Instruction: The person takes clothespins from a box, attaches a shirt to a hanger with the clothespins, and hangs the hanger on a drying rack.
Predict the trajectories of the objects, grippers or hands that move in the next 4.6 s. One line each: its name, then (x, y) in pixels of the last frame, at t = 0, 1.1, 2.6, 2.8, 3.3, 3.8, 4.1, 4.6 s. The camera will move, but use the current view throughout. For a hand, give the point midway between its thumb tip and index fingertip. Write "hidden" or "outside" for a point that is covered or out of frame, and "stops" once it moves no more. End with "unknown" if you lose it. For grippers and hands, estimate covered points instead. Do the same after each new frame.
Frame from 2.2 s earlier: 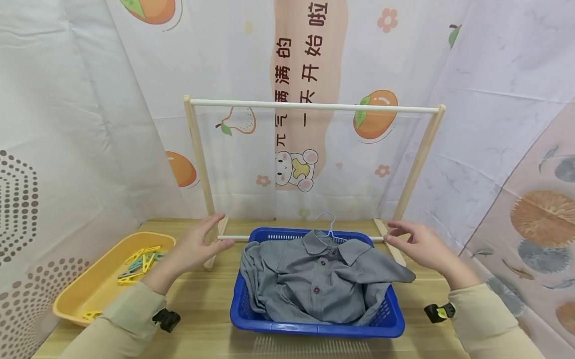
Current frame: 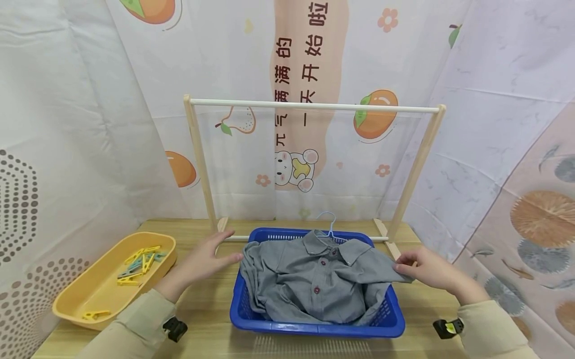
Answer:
right hand: (394, 271) (397, 273) (396, 273) (397, 272) (395, 262) (394, 262) (392, 255) (394, 246)

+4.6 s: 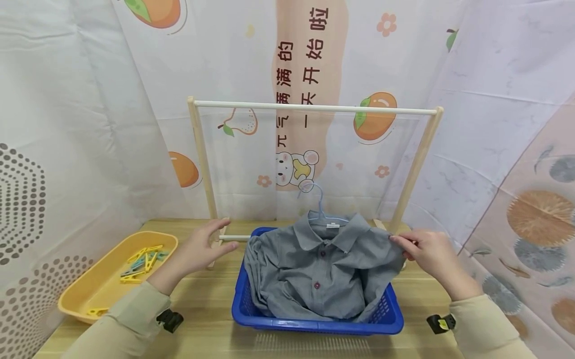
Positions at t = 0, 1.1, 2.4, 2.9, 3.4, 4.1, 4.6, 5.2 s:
gray shirt on a light blue hanger: (320, 271) (320, 264) (314, 258) (313, 255) stops
left hand: (230, 233) (217, 222) (187, 212) (172, 211) (160, 207) (153, 208) (148, 209) (150, 217)
right hand: (393, 244) (398, 230) (388, 219) (387, 215) stops

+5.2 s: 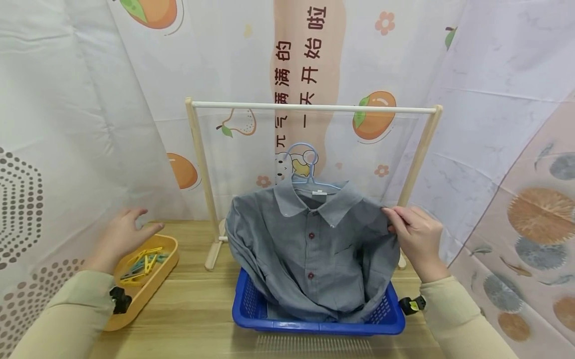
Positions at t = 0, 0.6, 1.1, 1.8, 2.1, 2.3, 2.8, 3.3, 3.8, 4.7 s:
left hand: (149, 219) (151, 225) (144, 237) (143, 249) (146, 255) (147, 260) (147, 266) (146, 264) (144, 263) (142, 248)

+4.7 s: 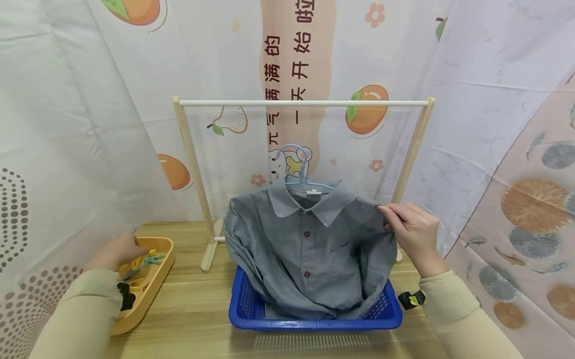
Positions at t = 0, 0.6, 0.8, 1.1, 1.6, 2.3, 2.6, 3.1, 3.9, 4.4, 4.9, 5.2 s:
yellow clothespin: hidden hidden (140, 228) (143, 220) (149, 214) (158, 207) (163, 207) (172, 207) (188, 209) (196, 208) (205, 203) (209, 200)
left hand: (135, 253) (138, 240) (139, 232) (143, 223) (149, 216) (158, 209) (161, 208) (168, 208) (181, 210) (188, 209) (195, 205) (198, 202)

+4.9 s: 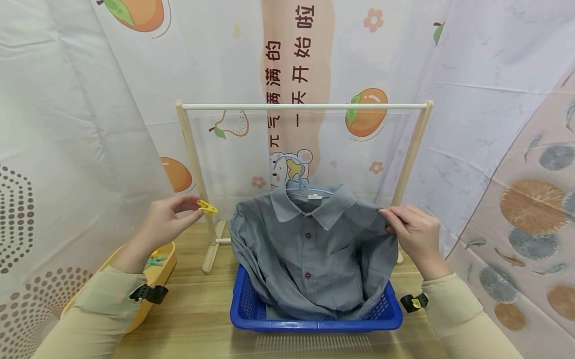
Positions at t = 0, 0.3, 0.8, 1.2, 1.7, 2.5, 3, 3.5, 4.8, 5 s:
yellow clothespin: (208, 206) (212, 203) (216, 196) (219, 195) (227, 197) (238, 198) (240, 199) (242, 201) (238, 198) (238, 198)
left hand: (198, 209) (201, 205) (205, 198) (208, 196) (217, 199) (227, 199) (230, 200) (234, 201) (231, 198) (231, 198)
right hand: (384, 215) (385, 214) (385, 214) (385, 214) (385, 214) (385, 215) (385, 215) (386, 214) (377, 221) (375, 224)

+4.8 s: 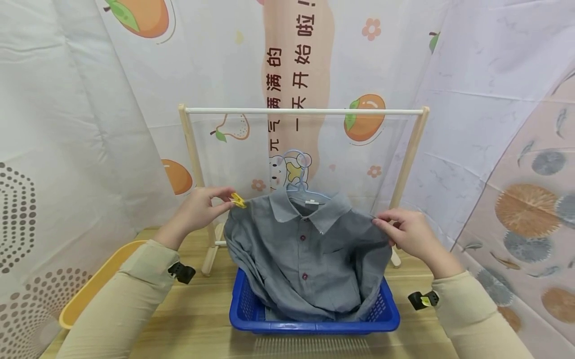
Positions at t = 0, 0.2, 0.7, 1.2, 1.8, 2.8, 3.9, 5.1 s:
left hand: (231, 200) (231, 200) (230, 201) (229, 202) (224, 202) (188, 193) (164, 198) (155, 214)
right hand: (374, 224) (372, 227) (369, 232) (366, 234) (369, 230) (373, 228) stops

